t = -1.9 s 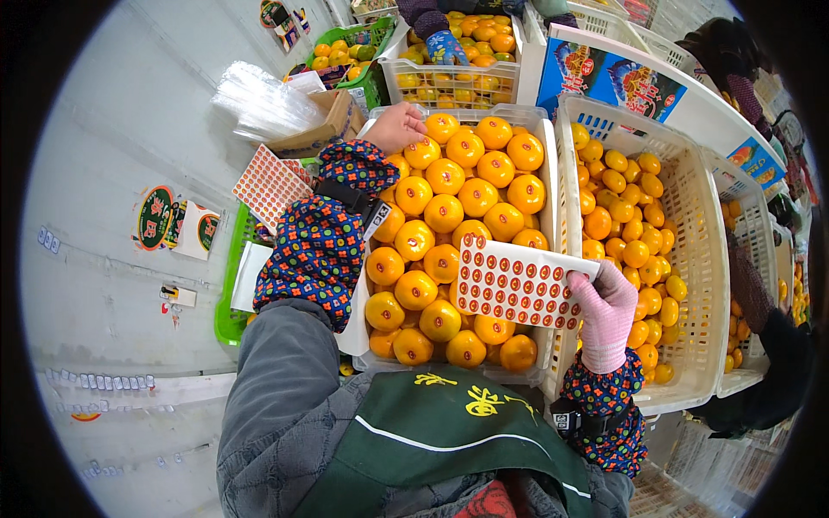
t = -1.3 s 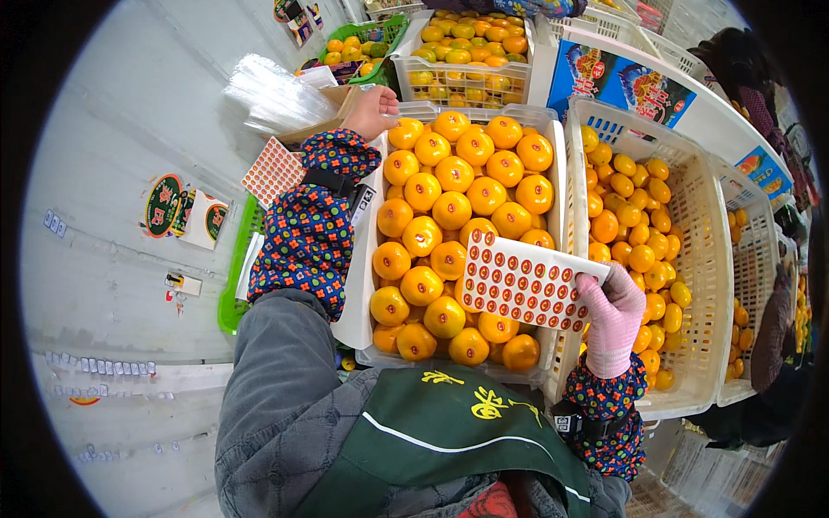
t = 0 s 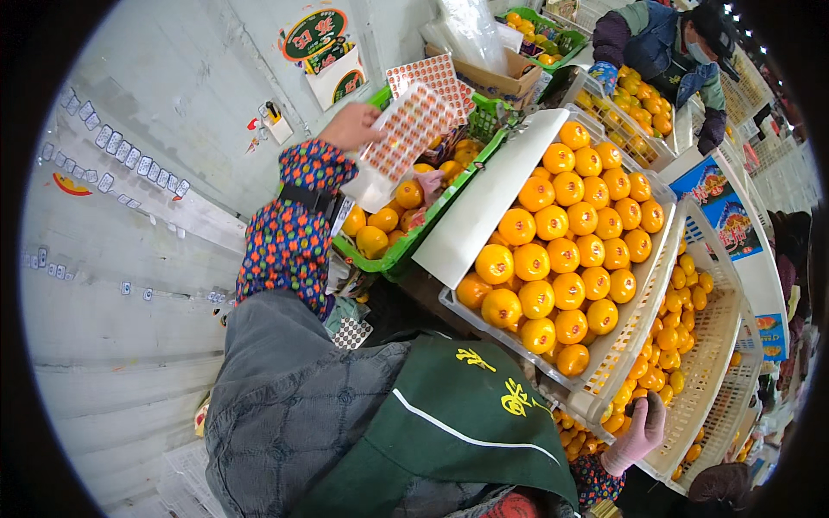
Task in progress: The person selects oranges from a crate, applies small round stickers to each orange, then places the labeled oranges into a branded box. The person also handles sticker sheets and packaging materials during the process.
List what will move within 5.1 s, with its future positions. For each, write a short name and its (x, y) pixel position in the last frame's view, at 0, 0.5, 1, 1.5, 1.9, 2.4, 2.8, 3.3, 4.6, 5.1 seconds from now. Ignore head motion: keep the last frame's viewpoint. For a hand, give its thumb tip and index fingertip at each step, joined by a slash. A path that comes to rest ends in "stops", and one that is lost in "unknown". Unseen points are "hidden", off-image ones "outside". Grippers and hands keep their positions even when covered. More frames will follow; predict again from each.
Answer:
sheet of small red stickers: (404, 137) (425, 141) stops
pink glove: (422, 172) (432, 187) (444, 200) (390, 266) (350, 384) (297, 443) (268, 445) hidden hidden hidden
sheet of large blue stickers: hidden hidden hidden (255, 397) (255, 397) (255, 397) (255, 397) (255, 397) (263, 403) (260, 381)
left hand: (387, 134)/(386, 122) (432, 172)/(427, 167) (461, 157)/(469, 160) (362, 288)/(351, 242) (344, 365)/(339, 357) (286, 425)/(276, 419) (288, 440)/(281, 424) (235, 430)/(231, 420) (276, 414)/(278, 410) (309, 411)/(291, 399)
right hand: (642, 399)/(649, 389) (609, 369)/(617, 362) (483, 212)/(505, 170) (412, 229)/(406, 224) (368, 300)/(362, 278) (299, 406)/(299, 397) (264, 434)/(263, 428) (237, 462)/(229, 462) (250, 369)/(251, 362) (254, 334)/(256, 321)

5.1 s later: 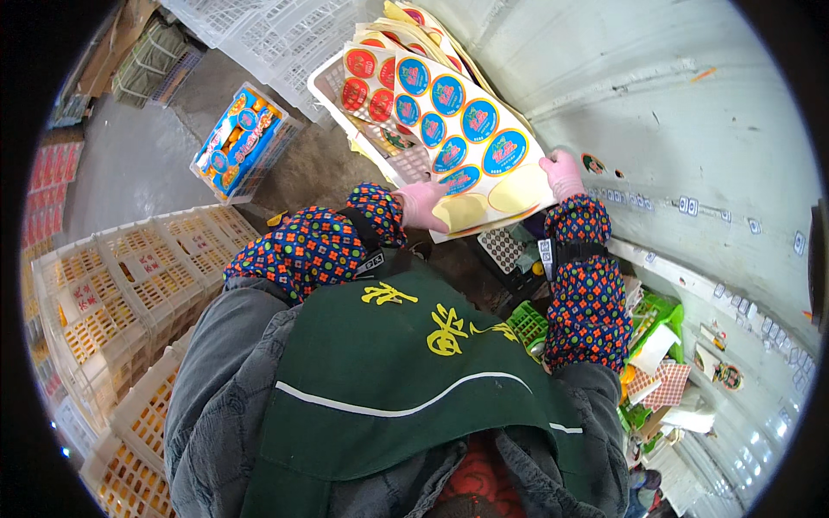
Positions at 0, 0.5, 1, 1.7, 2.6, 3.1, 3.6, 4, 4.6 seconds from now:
sheet of large blue stickers: (466, 140) (472, 152) (475, 163) (471, 164) (499, 167) (487, 160) (459, 177) (441, 164) (438, 161)
large round blue sticker: (459, 181) (459, 181) (459, 181) (459, 181) (485, 198) (508, 198) (470, 211) (459, 200) (455, 194)
large round blue sticker: (449, 155) (449, 155) (449, 155) (449, 155) (467, 177) (464, 154) (432, 185) hidden hidden
left hand: (441, 228)/(446, 190) (437, 230)/(450, 211) (449, 228)/(447, 224) (478, 250)/(475, 218) (464, 243)/(480, 204) (469, 196)/(486, 174) (445, 245)/(459, 222) (446, 221)/(434, 214) (437, 215)/(438, 207)
right hand: (539, 159)/(547, 160) (551, 165)/(559, 167) (527, 224)/(521, 229) (509, 237)/(507, 235) (524, 224)/(516, 212) (590, 307)/(566, 250) (478, 239)/(480, 228) (459, 221)/(463, 210) (453, 212)/(458, 204)

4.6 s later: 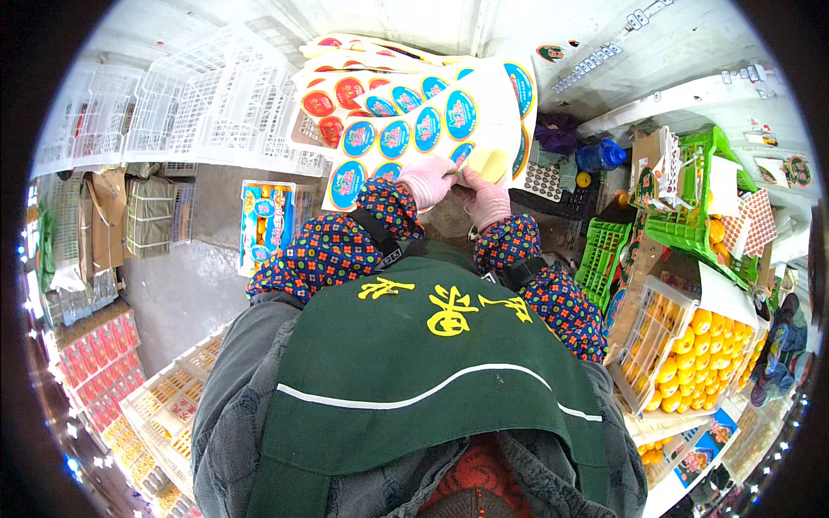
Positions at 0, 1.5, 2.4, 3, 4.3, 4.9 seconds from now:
sheet of large blue stickers: (427, 136) (426, 85) (440, 139) (426, 142) (395, 94) (413, 85)
large round blue sticker: (461, 155) (715, 253) stops
large round blue sticker: hidden hidden (433, 166) (432, 169) (465, 214) (639, 372)
left hand: (453, 178)/(451, 173) (692, 263)/(715, 242) (422, 194)/(423, 174) (422, 180)/(421, 187) (408, 174)/(436, 160) (598, 195)/(615, 173)
right hand: (466, 169)/(467, 161) (496, 169)/(495, 162) (449, 174)/(449, 164) (437, 175)/(436, 166) (508, 194)/(492, 189) (637, 400)/(648, 398)

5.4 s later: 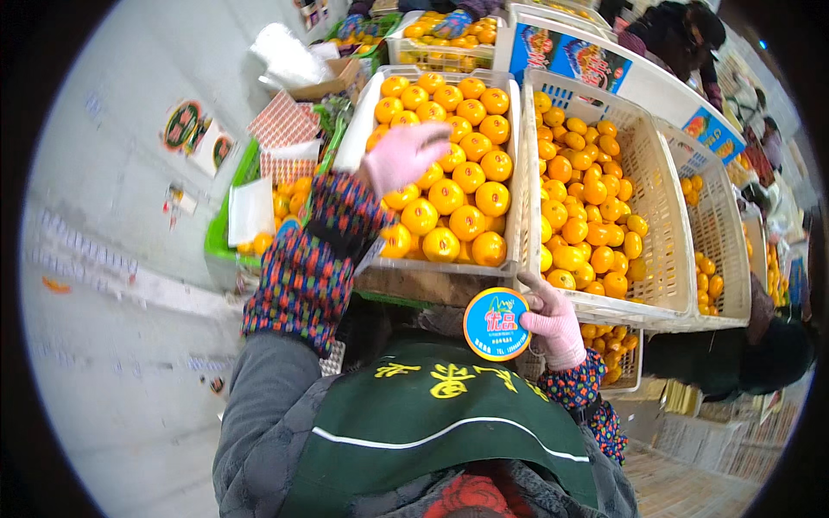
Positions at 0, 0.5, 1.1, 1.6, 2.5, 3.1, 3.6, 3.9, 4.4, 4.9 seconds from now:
large round blue sticker: (499, 324) (459, 280) (464, 264) (625, 177) (483, 97) (492, 100) (471, 105) (467, 104) (449, 98) (442, 103)
left hand: (445, 149)/(447, 132) (521, 94)/(522, 80) (518, 53)/(523, 70) (490, 188)/(503, 183) (342, 278)/(354, 274) (380, 210)/(384, 174) (412, 138)/(410, 113) (451, 136)/(426, 112) (474, 154)/(424, 112) (475, 156)/(429, 111)
right hand: (522, 318)/(521, 275) (483, 300)/(513, 284) (492, 279)/(516, 268) (626, 204)/(631, 198) (503, 122)/(514, 118) (518, 123)/(516, 120) (497, 126)/(508, 119) (490, 127)/(506, 118) (478, 105)/(497, 83) (468, 108)/(487, 79)

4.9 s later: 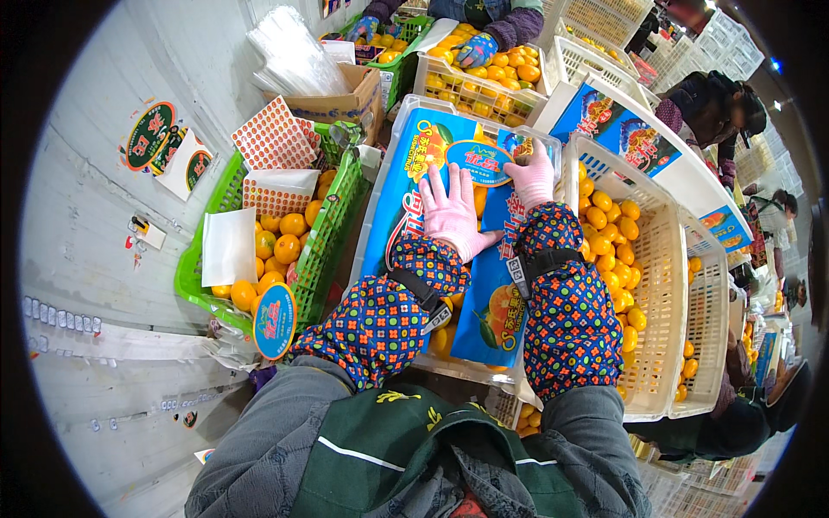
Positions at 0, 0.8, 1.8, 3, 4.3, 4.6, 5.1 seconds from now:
large round blue sticker: (275, 320) (277, 318) (502, 263) (457, 302) (439, 310) stops
left hand: (500, 232)/(460, 166) (271, 281)/(256, 259) (470, 241)/(449, 190) (447, 354)/(456, 294) (133, 326)/(125, 335) (129, 332)/(126, 335) (138, 336)/(134, 340)
right hand: (503, 166)/(532, 135) (491, 172)/(470, 156) (513, 269)/(512, 258) (476, 296)/(480, 286) (464, 381)/(468, 367) (470, 377)/(477, 363) (472, 346)/(471, 333)

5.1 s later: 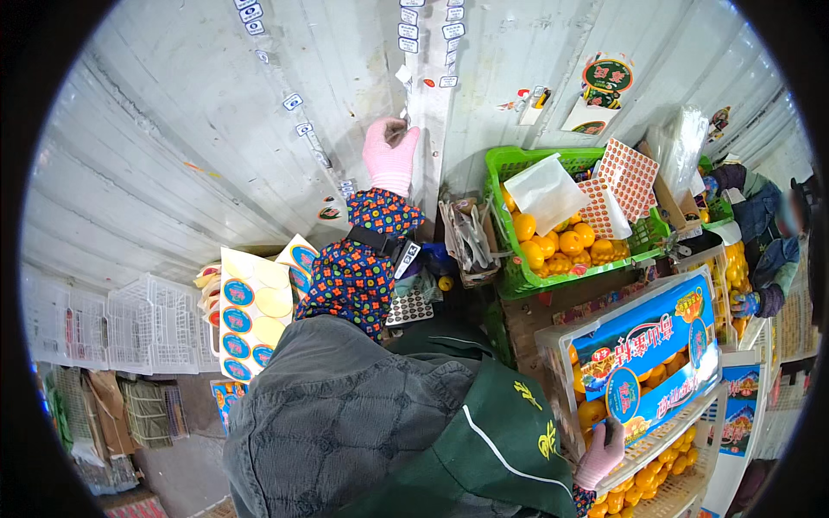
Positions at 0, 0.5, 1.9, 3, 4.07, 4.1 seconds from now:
large round blue sticker: (623, 395) (623, 395) (623, 395) (623, 395) (566, 358) (567, 358)
large round blue sticker: (698, 343) (698, 343) (698, 343) (698, 343) (671, 331) (671, 331)
crate of oranges with blue branded flaps: (644, 363) (644, 363) (644, 363) (644, 363) (602, 340) (603, 341)
small white label: (399, 127) (399, 144) (549, 369) hidden hidden hidden
left hand: (410, 128)/(400, 124) (401, 157)/(400, 151) (544, 372)/(540, 368) (543, 393)/(548, 385) (695, 284)/(694, 274) (693, 283)/(695, 277)
right hand: (600, 429)/(605, 422) (591, 433)/(599, 426) (515, 474)/(521, 466) (515, 486)/(522, 480) (526, 417)/(527, 410) (523, 413)/(526, 409)

